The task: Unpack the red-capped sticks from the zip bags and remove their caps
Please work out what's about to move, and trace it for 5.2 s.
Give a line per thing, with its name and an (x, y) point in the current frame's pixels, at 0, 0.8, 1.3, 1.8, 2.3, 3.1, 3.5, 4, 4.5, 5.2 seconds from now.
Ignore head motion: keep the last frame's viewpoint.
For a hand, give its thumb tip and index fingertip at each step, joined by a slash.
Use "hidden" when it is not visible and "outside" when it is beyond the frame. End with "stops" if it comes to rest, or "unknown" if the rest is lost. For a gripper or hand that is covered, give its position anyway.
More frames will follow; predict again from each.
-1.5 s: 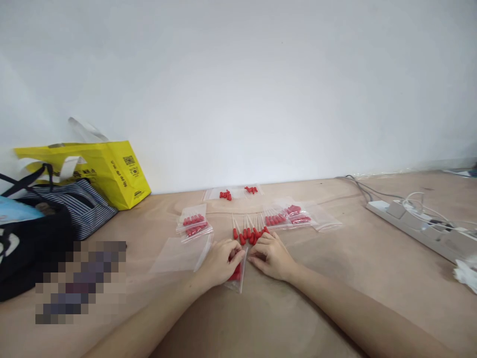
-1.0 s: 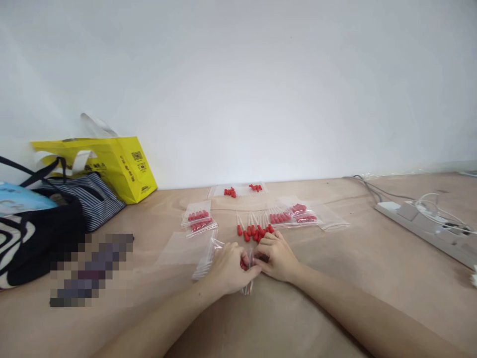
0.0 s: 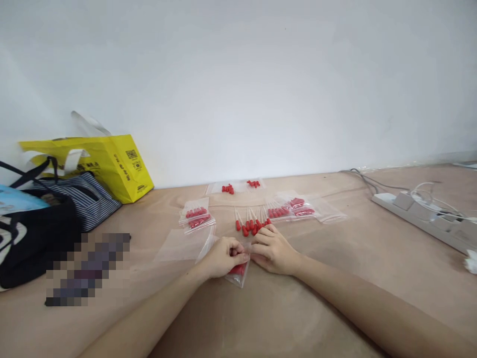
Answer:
clear zip bag: (238, 268) (237, 268) (237, 268) (238, 266) (237, 260) stops
bunch of red-capped sticks: hidden hidden hidden hidden hidden hidden hidden hidden (238, 256) (248, 254)
left hand: (249, 257)/(243, 263) (248, 255)/(243, 262) (245, 251)/(241, 260) (245, 249)/(241, 260) (239, 253)/(252, 257) unknown
right hand: (252, 254)/(250, 255) (251, 254)/(253, 255) (250, 258)/(251, 261) (250, 256)/(255, 263) (254, 250)/(260, 258) (251, 253)/(256, 258) (255, 262)/(248, 262) (240, 273)/(239, 253) (239, 270)/(243, 257) (246, 271)/(246, 262)

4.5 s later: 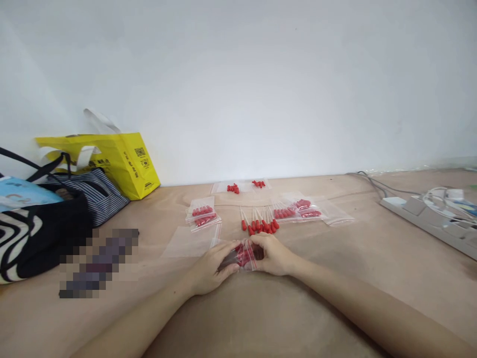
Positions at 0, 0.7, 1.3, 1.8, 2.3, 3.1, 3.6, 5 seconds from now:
bunch of red-capped sticks: (244, 255) (254, 253) (262, 247) (295, 208) (269, 218) hidden hidden hidden
bunch of red-capped sticks: hidden hidden hidden (244, 250) (244, 250) (244, 250) (249, 253) (259, 215)
left hand: (236, 267)/(243, 243) (236, 266)/(246, 246) (236, 265)/(244, 245) (236, 265)/(244, 245) (236, 264)/(244, 245) (237, 268)/(245, 246) (237, 269)/(244, 244) (228, 253)/(225, 244)
right hand: (245, 269)/(250, 256) (253, 270)/(253, 261) (259, 259)/(255, 253) (294, 213)/(293, 212) (268, 220)/(267, 222) (257, 259)/(248, 256) (256, 261)/(254, 253) (261, 215)/(254, 213)

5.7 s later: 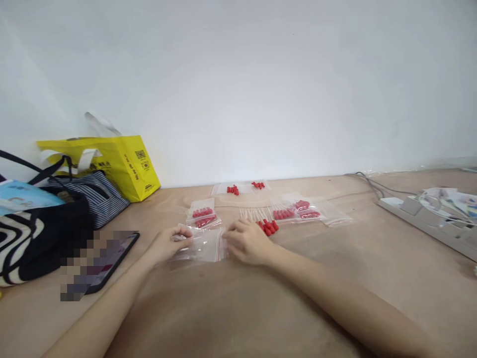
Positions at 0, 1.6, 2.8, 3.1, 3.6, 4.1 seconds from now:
clear zip bag: (201, 245) (176, 245) stops
clear zip bag: (201, 210) hidden (241, 263) stops
right hand: (226, 250)/(223, 240) (260, 262)/(257, 261) (260, 258)/(256, 253) (257, 252)/(250, 252) (256, 254)/(253, 258) (255, 254)/(255, 257)

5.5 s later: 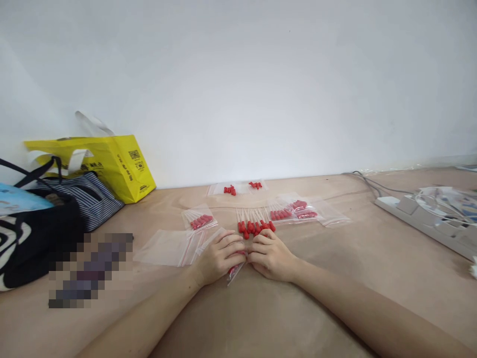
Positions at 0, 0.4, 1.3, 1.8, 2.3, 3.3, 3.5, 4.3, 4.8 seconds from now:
clear zip bag: (235, 265) (235, 265) (239, 260) (240, 259) (241, 258) (236, 255) (235, 256) (236, 257) (238, 259)
pair of red-capped sticks: hidden hidden hidden hidden hidden hidden hidden (242, 256) (256, 250)
left hand: (243, 256)/(246, 260) (243, 255)/(245, 258) (243, 264)/(245, 268) (241, 262)/(244, 265) (242, 263)/(243, 267) (230, 263)/(236, 240) (230, 265)/(236, 241) (234, 272)/(241, 249) (232, 270)/(240, 249)
right hand: (250, 259)/(251, 263) (246, 261)/(249, 265) (248, 261)/(251, 267) (248, 265)/(250, 271) (246, 266)/(251, 271) (252, 282)/(247, 276) (252, 282)/(247, 278) (242, 266)/(242, 256) (256, 252)/(254, 250)

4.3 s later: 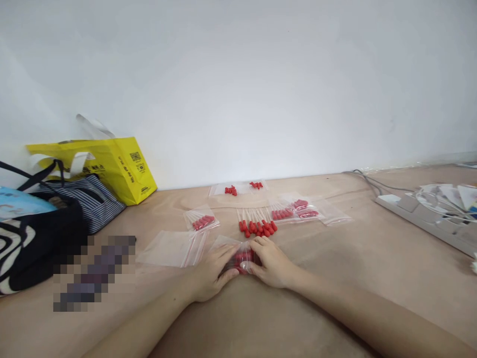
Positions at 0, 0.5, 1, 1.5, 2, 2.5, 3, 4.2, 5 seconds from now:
clear zip bag: (238, 257) (240, 259) (242, 260) (241, 268) (240, 263) (239, 260) (239, 260) (238, 252) (159, 249)
pair of red-capped sticks: (244, 256) (259, 249) (259, 203) (236, 225) (221, 228) stops
bunch of red-capped sticks: hidden (243, 266) (243, 266) (243, 266) (243, 266) (243, 262) (252, 262) (277, 204) (234, 227)
left hand: (237, 271)/(243, 249) (236, 269)/(242, 249) (236, 273)/(246, 253) (236, 280)/(246, 262) (236, 271)/(242, 255) (237, 270)/(242, 251) (238, 271)/(243, 251) (228, 254)/(228, 246) (152, 241)/(151, 234)
right hand: (245, 265)/(245, 255) (259, 251)/(257, 250) (257, 206)/(257, 204) (231, 234)/(236, 229) (257, 238)/(256, 241) (251, 270)/(245, 260) (252, 273)/(248, 266) (277, 209)/(276, 206) (235, 232)/(233, 233)

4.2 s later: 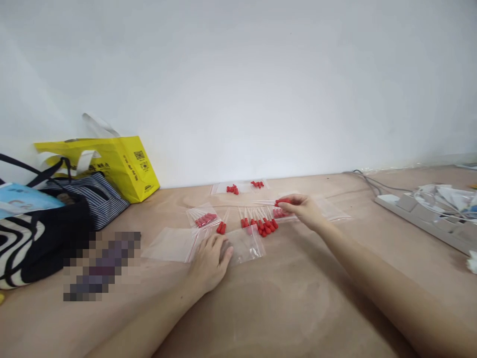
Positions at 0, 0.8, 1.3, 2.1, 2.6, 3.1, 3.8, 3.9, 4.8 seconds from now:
clear zip bag: (241, 246) (169, 240) (180, 248) stops
clear zip bag: (204, 217) (204, 217) (204, 217) (204, 217) hidden hidden (244, 259) (251, 262) (246, 255)
bunch of red-capped sticks: (279, 202) (237, 224) hidden hidden hidden hidden hidden hidden hidden
left hand: (230, 250)/(231, 243) (156, 237)/(155, 231) (204, 213)/(199, 218) (230, 216)/(227, 221) unknown
right hand: (279, 207)/(277, 204) (237, 229)/(235, 230) (235, 235)/(235, 231) (245, 239)/(246, 232) (246, 236)/(248, 235) (261, 249)/(257, 244) (268, 245)/(263, 245) (269, 249)/(266, 251) (260, 250)/(266, 252)

